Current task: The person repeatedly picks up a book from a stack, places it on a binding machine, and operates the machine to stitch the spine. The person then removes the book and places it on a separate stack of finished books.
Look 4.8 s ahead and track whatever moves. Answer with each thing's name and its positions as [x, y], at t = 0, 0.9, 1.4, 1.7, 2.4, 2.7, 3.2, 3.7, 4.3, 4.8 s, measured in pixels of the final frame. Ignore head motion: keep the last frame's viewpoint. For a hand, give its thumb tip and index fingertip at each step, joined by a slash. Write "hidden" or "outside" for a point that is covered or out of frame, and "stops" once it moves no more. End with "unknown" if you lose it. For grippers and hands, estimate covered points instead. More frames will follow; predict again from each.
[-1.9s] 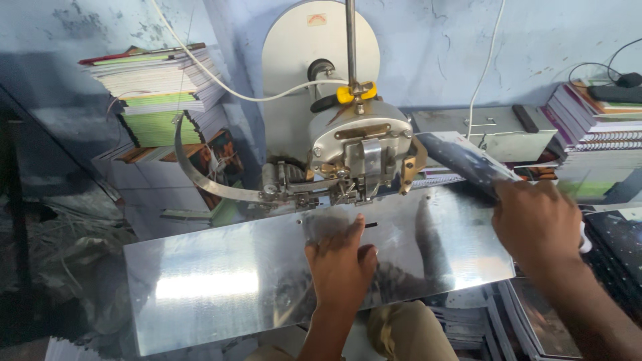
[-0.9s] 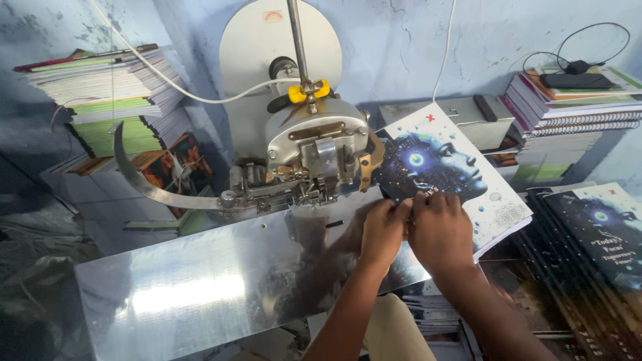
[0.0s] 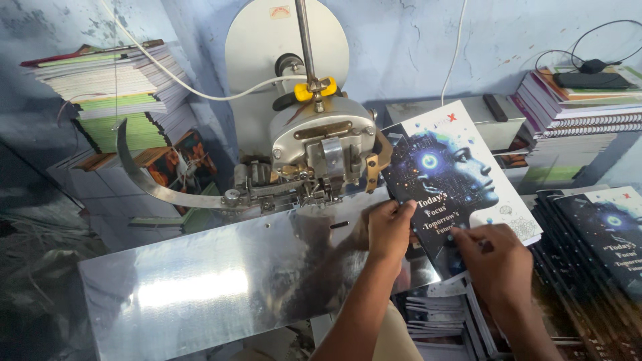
notebook with blue face cover: [456, 186] [461, 191] [535, 200] [543, 220] [506, 242] [497, 236] hidden hidden hidden hidden
left hand: [413, 201]/[418, 212] [415, 205]/[421, 212] [419, 210]/[423, 214] [420, 211]/[424, 216] [418, 212]/[421, 217] [418, 213]/[421, 219] [418, 214]/[421, 219] [418, 214]/[421, 220] [418, 214]/[421, 220] [410, 219]/[417, 212]
right hand: [457, 235]/[465, 235] [488, 248]/[478, 238] [549, 263]/[546, 246] [564, 273]/[559, 259] [508, 276]/[505, 276] [474, 287]/[487, 272] [462, 280]/[472, 282] [506, 242]/[494, 259] [521, 185]/[515, 185] [416, 197]/[413, 178]

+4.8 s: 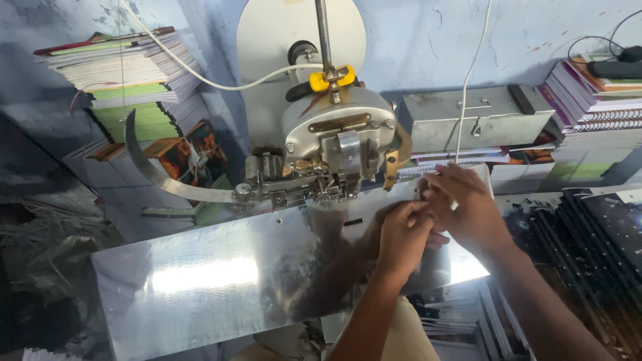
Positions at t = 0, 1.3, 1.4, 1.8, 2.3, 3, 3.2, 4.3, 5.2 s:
left hand: [428, 216]/[435, 209] [324, 243]/[313, 224] [314, 244]/[307, 229] [269, 254]/[261, 233] [266, 257]/[257, 234] [252, 270]/[247, 240] [251, 270]/[245, 242] outside outside
right hand: [436, 194]/[433, 174] [418, 200]/[420, 178] [418, 201]/[420, 179] [416, 210]/[426, 178] [347, 255]/[337, 228] [287, 257]/[276, 227] [285, 259]/[275, 229] [286, 259]/[279, 230] [290, 254]/[283, 227]

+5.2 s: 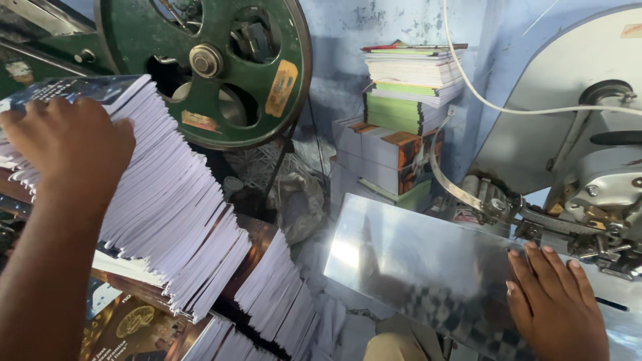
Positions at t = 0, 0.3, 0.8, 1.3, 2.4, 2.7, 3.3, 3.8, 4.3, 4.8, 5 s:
notebook with blue face cover: [65, 98] [67, 105] [64, 116] [73, 141] [107, 184] [215, 188] [328, 218] [357, 233] [358, 237] [411, 253] [425, 257]
left hand: [121, 124]/[80, 110] [101, 135]/[94, 136] [89, 163]/[97, 157] [105, 180]/[121, 166] [175, 243]/[178, 222] [282, 284]/[258, 245] [283, 234]/[238, 214] [324, 245]/[325, 235] [316, 253]/[318, 241] [357, 253]/[362, 240] [373, 254]/[377, 245]
right hand: [513, 283]/[517, 254] [513, 283]/[518, 255] [434, 282]/[434, 266] [327, 218]/[306, 230] [235, 201]/[227, 190] [303, 233]/[301, 208] [385, 266]/[382, 242] [407, 293]/[406, 272] [415, 287]/[413, 268] [467, 288]/[466, 275] [491, 296]/[490, 280]

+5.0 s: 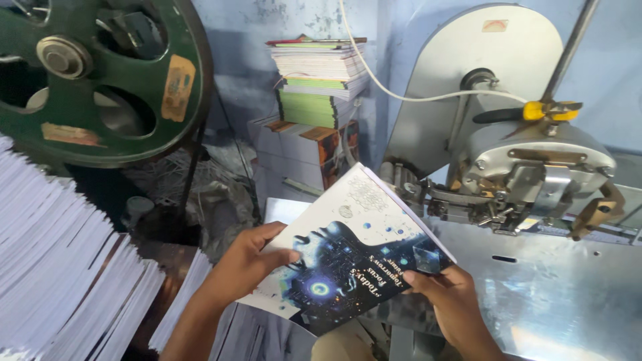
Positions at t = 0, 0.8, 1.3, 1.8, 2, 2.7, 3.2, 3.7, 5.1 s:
notebook with blue face cover: [346, 253] [408, 265] [412, 258] [416, 259] [414, 259] [417, 260] [420, 258] [423, 252] [379, 271]
left hand: [296, 259]/[301, 248] [373, 238]/[377, 217] [387, 231]/[399, 196] [391, 230]/[403, 198] [391, 232]/[406, 198] [392, 233]/[401, 220] [366, 220]/[346, 192] [344, 262]/[348, 235] [309, 292]/[311, 268]
right hand: [411, 277]/[409, 261] [447, 304]/[442, 297] [456, 301]/[450, 290] [460, 304]/[450, 295] [459, 305]/[449, 298] [462, 304]/[454, 288] [463, 305]/[455, 294] [469, 301]/[462, 291] [468, 325]/[458, 302]

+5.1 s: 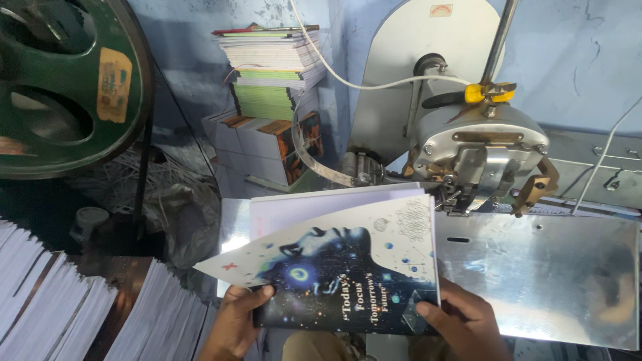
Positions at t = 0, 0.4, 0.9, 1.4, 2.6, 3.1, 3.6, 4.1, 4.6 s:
notebook with blue face cover: [339, 263] [299, 272] [269, 291] [242, 287] [242, 257] [271, 256] [290, 256] [314, 260] [342, 266]
left hand: [270, 290]/[272, 266] [236, 307]/[241, 279] [205, 326]/[203, 295] [162, 323]/[166, 301] [164, 275]/[163, 265] [211, 217]/[210, 211] [238, 204]/[235, 208] [266, 206]/[251, 217] [294, 211]/[268, 202]
right hand: [424, 306]/[416, 285] [385, 354]/[390, 302] [364, 355]/[340, 337] [350, 355]/outside [326, 271]/[313, 259] [345, 235]/[337, 229] [353, 226]/[373, 231] [375, 229]/[396, 247] [408, 233]/[429, 258]

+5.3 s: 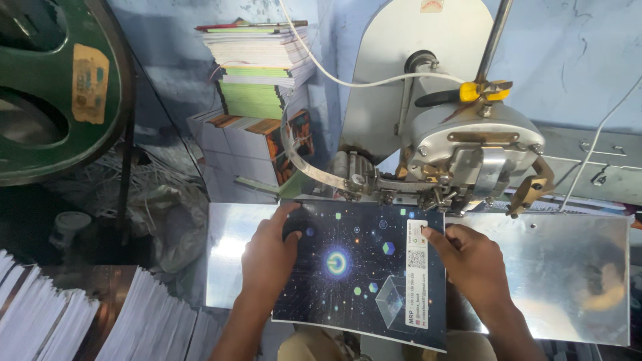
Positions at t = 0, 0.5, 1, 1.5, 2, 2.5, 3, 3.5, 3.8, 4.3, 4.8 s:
notebook with blue face cover: [359, 271] [361, 268] [382, 270] [394, 267] [402, 269] [401, 270] [407, 270] [429, 271] [445, 270] [450, 272] [453, 271]
left hand: [299, 234]/[293, 203] [298, 235]/[291, 203] [318, 236]/[317, 204] [329, 237]/[329, 205] [337, 239]/[338, 208] [337, 240]/[338, 210] [342, 241]/[342, 209] [364, 240]/[364, 208] [381, 241]/[380, 208] [387, 243]/[386, 211] [389, 243]/[388, 211]
right hand: [427, 233]/[441, 256] [427, 229]/[449, 251] [452, 236]/[473, 257] [462, 240]/[478, 206] [471, 242]/[484, 203] [472, 243]/[482, 206] [477, 242]/[485, 204] [478, 243]/[479, 203] [481, 239]/[486, 201] [487, 239]/[495, 204] [489, 240]/[497, 203]

